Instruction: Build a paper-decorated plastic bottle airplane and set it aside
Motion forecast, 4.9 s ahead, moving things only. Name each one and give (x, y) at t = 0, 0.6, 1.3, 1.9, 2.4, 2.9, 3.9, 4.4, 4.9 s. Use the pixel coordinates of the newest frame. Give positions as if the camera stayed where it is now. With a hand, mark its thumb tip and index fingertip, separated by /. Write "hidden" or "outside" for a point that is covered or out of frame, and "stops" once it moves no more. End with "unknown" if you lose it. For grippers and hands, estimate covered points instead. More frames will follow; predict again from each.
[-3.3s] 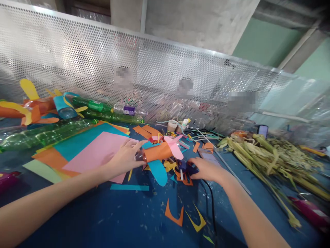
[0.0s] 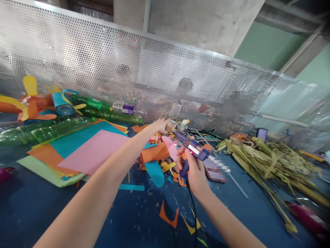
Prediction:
dark blue hot glue gun: (192, 148) (177, 154) (166, 161) (164, 163) (168, 161) (166, 162) (175, 154) (176, 153) (182, 155)
right hand: (185, 149)/(181, 155) (169, 157)/(169, 166) (159, 165)/(161, 176) (157, 167)/(161, 178) (160, 165)/(166, 177) (159, 166)/(164, 178) (170, 158)/(173, 172) (171, 158)/(176, 173) unknown

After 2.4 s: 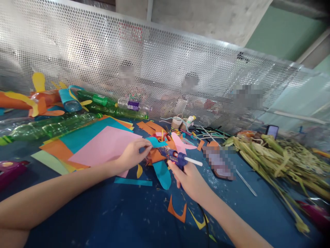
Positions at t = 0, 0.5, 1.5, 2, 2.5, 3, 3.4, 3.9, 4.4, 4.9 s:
dark blue hot glue gun: (176, 158) (174, 159) (184, 151) (185, 150) (190, 152) (193, 153) (191, 153) (191, 163) (202, 170) (202, 170)
left hand: (150, 147)/(153, 149) (150, 147)/(153, 149) (149, 147)/(152, 149) (148, 147)/(152, 149) (150, 146)/(153, 148) (150, 148)/(153, 148) (151, 149)/(153, 147) (152, 150)/(153, 148) (153, 157)/(156, 153) (153, 161)/(155, 158)
right hand: (168, 161)/(174, 173) (167, 163)/(172, 175) (178, 155)/(181, 169) (179, 155)/(184, 169) unknown

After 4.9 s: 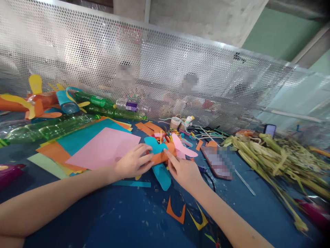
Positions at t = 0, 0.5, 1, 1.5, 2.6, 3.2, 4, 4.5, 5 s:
dark blue hot glue gun: (201, 169) (201, 169) (201, 169) (201, 169) (190, 163) (192, 154) (195, 154) stops
short blue paper strip: (159, 149) (162, 157) (162, 155) (161, 149) (159, 143) stops
left hand: (151, 162)/(154, 159) (155, 172)/(154, 170) (154, 168)/(156, 166) (153, 163)/(156, 158) (147, 159)/(155, 145) (161, 199)/(170, 195) (159, 182)/(160, 172) (158, 181)/(159, 168) (159, 183)/(159, 175)
right hand: (171, 162)/(165, 150) (169, 160)/(167, 151) (169, 160)/(167, 153) (170, 161)/(167, 152) (201, 169)/(192, 158) (198, 158)/(193, 151) (174, 161)/(178, 164) (184, 161)/(184, 159) unknown

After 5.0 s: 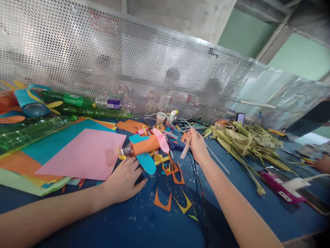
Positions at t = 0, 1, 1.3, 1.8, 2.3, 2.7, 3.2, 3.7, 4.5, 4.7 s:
beige pen: (163, 153) (157, 163) (158, 164) (158, 167) (159, 168) (166, 161) (163, 157) (161, 157) (156, 162) (156, 159)
left hand: (146, 179)/(146, 171) (150, 177)/(150, 185) (149, 175)/(149, 181) (148, 175)/(151, 178) (150, 174)/(152, 179) (146, 169)/(147, 175) (128, 180)/(148, 167) (124, 169)/(138, 156) (125, 182)/(140, 170) (127, 181)/(138, 171)

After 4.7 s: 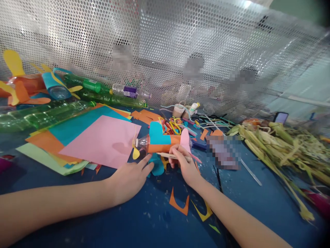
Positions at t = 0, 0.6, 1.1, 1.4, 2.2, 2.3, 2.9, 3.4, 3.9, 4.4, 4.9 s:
beige pen: (174, 156) (173, 157) (170, 160) (172, 159) (174, 163) (173, 165) (172, 161) (175, 160) (176, 162) (170, 161) (174, 157)
left hand: (140, 174)/(152, 164) (153, 188)/(158, 169) (154, 190)/(159, 171) stops
right hand: (172, 149)/(172, 156) (169, 150)/(171, 157) (165, 154)/(170, 161) (167, 153)/(173, 160) (169, 156)/(175, 164) (168, 157)/(175, 164) (167, 154)/(172, 161) (170, 154)/(174, 160) (172, 155)/(177, 161) (165, 155)/(170, 161) (171, 150)/(171, 157)

